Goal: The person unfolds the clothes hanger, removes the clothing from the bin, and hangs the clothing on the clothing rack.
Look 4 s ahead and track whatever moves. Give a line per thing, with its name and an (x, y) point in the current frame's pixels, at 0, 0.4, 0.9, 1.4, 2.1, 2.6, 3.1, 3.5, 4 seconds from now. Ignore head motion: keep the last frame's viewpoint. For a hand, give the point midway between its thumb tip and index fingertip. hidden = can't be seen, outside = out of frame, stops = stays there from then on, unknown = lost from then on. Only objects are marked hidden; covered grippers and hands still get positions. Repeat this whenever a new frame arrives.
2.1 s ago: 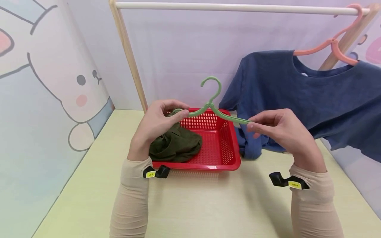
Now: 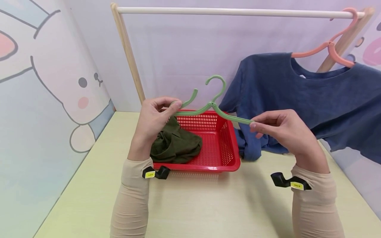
green folding clothes hanger: (213, 104) (216, 103) (224, 98) (228, 98) (229, 98) (230, 96) (229, 94) (228, 94) hidden
left hand: (180, 104) (175, 103) (167, 103) (165, 110) (167, 119) (172, 123) (174, 121) (175, 117) unknown
right hand: (253, 126) (257, 124) (265, 122) (270, 121) (271, 121) (273, 119) (272, 117) (270, 118) unknown

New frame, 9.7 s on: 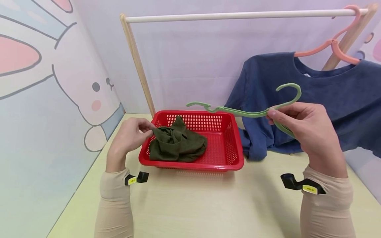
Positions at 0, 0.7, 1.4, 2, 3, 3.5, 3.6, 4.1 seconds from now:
green folding clothes hanger: (271, 110) (273, 107) (272, 107) (269, 108) (266, 109) (262, 105) (253, 105) hidden
olive green shirt: (177, 142) (178, 138) (179, 142) (183, 143) (181, 141) (168, 138) (164, 138) hidden
left hand: (152, 131) (162, 113) (166, 123) (173, 138) (169, 132) (159, 115) (158, 113) unknown
right hand: (273, 114) (276, 111) (275, 110) (272, 111) (268, 112) (264, 108) (254, 106) unknown

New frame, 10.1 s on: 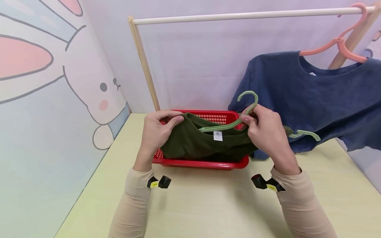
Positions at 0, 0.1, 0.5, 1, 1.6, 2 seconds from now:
green folding clothes hanger: (243, 118) (242, 119) (232, 121) (236, 116) (234, 110) hidden
left hand: (183, 117) (183, 116) (199, 124) (200, 128) (184, 123) unknown
right hand: (243, 117) (242, 119) (231, 121) (236, 116) (239, 112) unknown

